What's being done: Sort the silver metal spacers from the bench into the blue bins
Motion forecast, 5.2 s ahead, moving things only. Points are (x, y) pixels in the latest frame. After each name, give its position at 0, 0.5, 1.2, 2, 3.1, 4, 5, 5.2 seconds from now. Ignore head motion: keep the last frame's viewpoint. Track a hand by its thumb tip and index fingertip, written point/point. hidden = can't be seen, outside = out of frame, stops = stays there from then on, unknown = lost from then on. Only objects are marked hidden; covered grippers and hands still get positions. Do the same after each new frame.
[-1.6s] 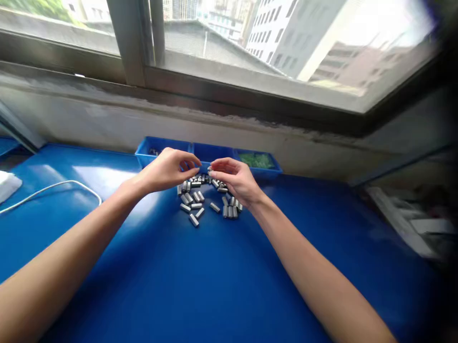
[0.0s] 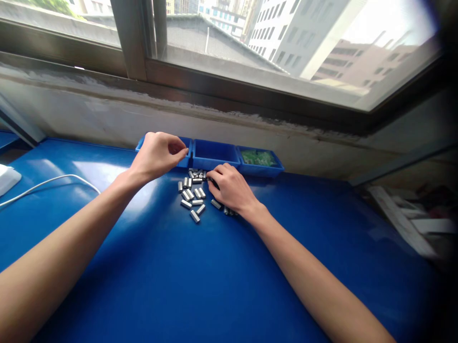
small silver metal spacer: hidden hidden (209, 166) (183, 145) hidden hidden hidden hidden
left hand: (188, 152)/(188, 154) (192, 154)/(191, 157) (209, 169)/(208, 166) (187, 145)/(186, 145) (205, 172)/(208, 163) (206, 170)/(203, 168) (190, 173)/(195, 175) (191, 176)/(196, 179)
right hand: (210, 181)/(207, 179) (209, 182)/(204, 183) (211, 165)/(215, 154) (214, 176)/(207, 173) (209, 170)/(213, 162) (208, 163)/(211, 166) (208, 180)/(198, 176) (207, 182)/(198, 178)

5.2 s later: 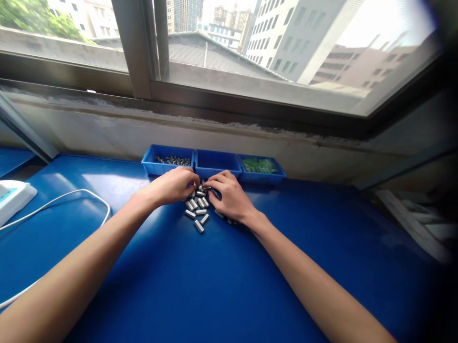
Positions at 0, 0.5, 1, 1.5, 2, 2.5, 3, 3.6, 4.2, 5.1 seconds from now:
small silver metal spacer: hidden hidden hidden hidden hidden (218, 187) (218, 186) (219, 183) (198, 165) hidden
left hand: (195, 185)/(200, 188) (192, 186)/(199, 188) (201, 193)/(204, 196) (205, 194)/(208, 195) (205, 192)/(207, 193) (211, 194)/(214, 188) (221, 190)/(216, 188) (220, 188)/(214, 176) (203, 167)/(198, 165) (210, 180)/(209, 180)
right hand: (211, 191)/(202, 187) (215, 196)/(200, 190) (217, 202)/(209, 201) (213, 200)/(208, 199) (220, 197)/(211, 195) (218, 186)/(222, 181) (220, 186)/(224, 177) (223, 183)/(226, 176) (218, 198)/(213, 193) (215, 200)/(212, 200)

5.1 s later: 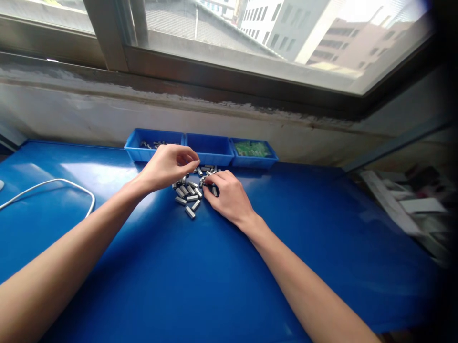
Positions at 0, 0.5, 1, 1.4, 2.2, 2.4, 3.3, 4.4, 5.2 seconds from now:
left hand: (200, 164)/(199, 165) (201, 161)/(200, 160) (210, 177)/(218, 172) (205, 171)/(202, 168) (202, 166)/(200, 168) (201, 164)/(200, 168) (202, 172)/(209, 166) (177, 144)/(176, 140) (197, 160)/(199, 157)
right hand: (206, 186)/(203, 185) (212, 180)/(213, 180) (214, 175)/(228, 171) (213, 173)/(220, 169) (210, 182)/(207, 181) (210, 181)/(208, 182) (211, 175)/(223, 169) (205, 184)/(198, 177) (212, 169)/(214, 168)

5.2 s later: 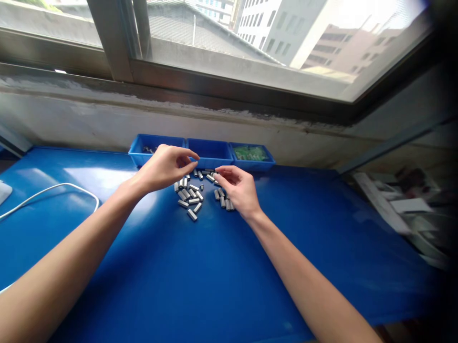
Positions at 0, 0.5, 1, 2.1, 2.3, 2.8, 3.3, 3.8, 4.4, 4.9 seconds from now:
small silver metal spacer: hidden hidden hidden hidden (209, 177) (220, 171) (214, 174) hidden hidden hidden
left hand: (199, 164)/(201, 162) (205, 174)/(208, 168) (210, 177)/(208, 177) (199, 168)/(199, 168) (199, 168)/(200, 167) (203, 173)/(205, 171) (211, 176)/(210, 176) (195, 174)/(197, 173) (199, 178)/(196, 181) (179, 146)/(177, 150)
right hand: (214, 173)/(215, 172) (217, 171)/(217, 169) (211, 174)/(210, 173) (207, 186)/(201, 185) (209, 178)/(210, 177) (223, 166)/(221, 169) (215, 172)/(216, 176) (233, 172)/(232, 174) (230, 174)/(227, 177) (226, 174)/(224, 172)

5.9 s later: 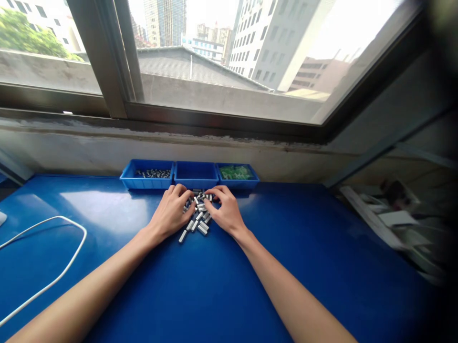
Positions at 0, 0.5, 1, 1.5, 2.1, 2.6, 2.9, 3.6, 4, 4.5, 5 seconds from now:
silver metal spacer: (210, 197) (209, 197) (207, 193) (214, 177) (198, 177) stops
silver metal spacer: hidden hidden hidden hidden hidden (210, 201) (210, 200) (215, 196) (210, 175) (205, 173) (205, 173)
left hand: (194, 201)/(195, 198) (194, 200)/(196, 198) (192, 199)/(196, 198) (200, 208)/(200, 201) (202, 214)/(196, 199) (199, 204)/(199, 198) (199, 204)/(199, 198) (200, 205)/(201, 199) (193, 197)/(196, 196) stops
right hand: (208, 198)/(205, 193) (210, 199)/(208, 196) (209, 196)/(211, 189) (218, 178)/(221, 177) (214, 210)/(207, 206) (211, 204)/(205, 197) (211, 201)/(205, 195) (214, 191)/(217, 190) (213, 170)/(216, 169) (211, 204)/(207, 199) (212, 193)/(215, 189)

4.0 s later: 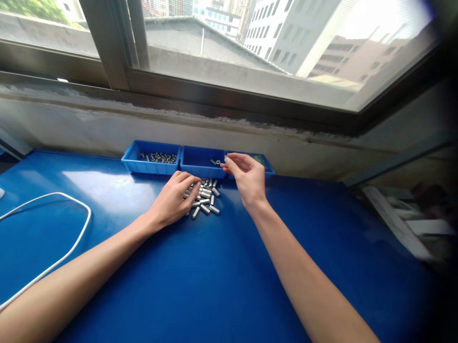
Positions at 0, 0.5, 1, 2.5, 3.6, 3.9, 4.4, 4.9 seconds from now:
silver metal spacer: hidden (217, 192) (220, 184) (212, 164) stops
small silver metal spacer: hidden hidden hidden hidden (212, 184) (207, 183) (165, 157) hidden
left hand: (200, 185)/(203, 185) (197, 186)/(201, 186) (198, 186)/(202, 185) (197, 186)/(200, 185) (205, 192)/(207, 182) (200, 184)/(197, 183) (170, 156)/(163, 154) (190, 170)/(189, 171)
right hand: (225, 157)/(227, 157) (218, 194)/(215, 189) (222, 183)/(225, 178) (216, 189)/(209, 183) (214, 185)/(215, 181) (213, 182)/(213, 180) (214, 189)/(205, 186) (216, 192)/(207, 189)

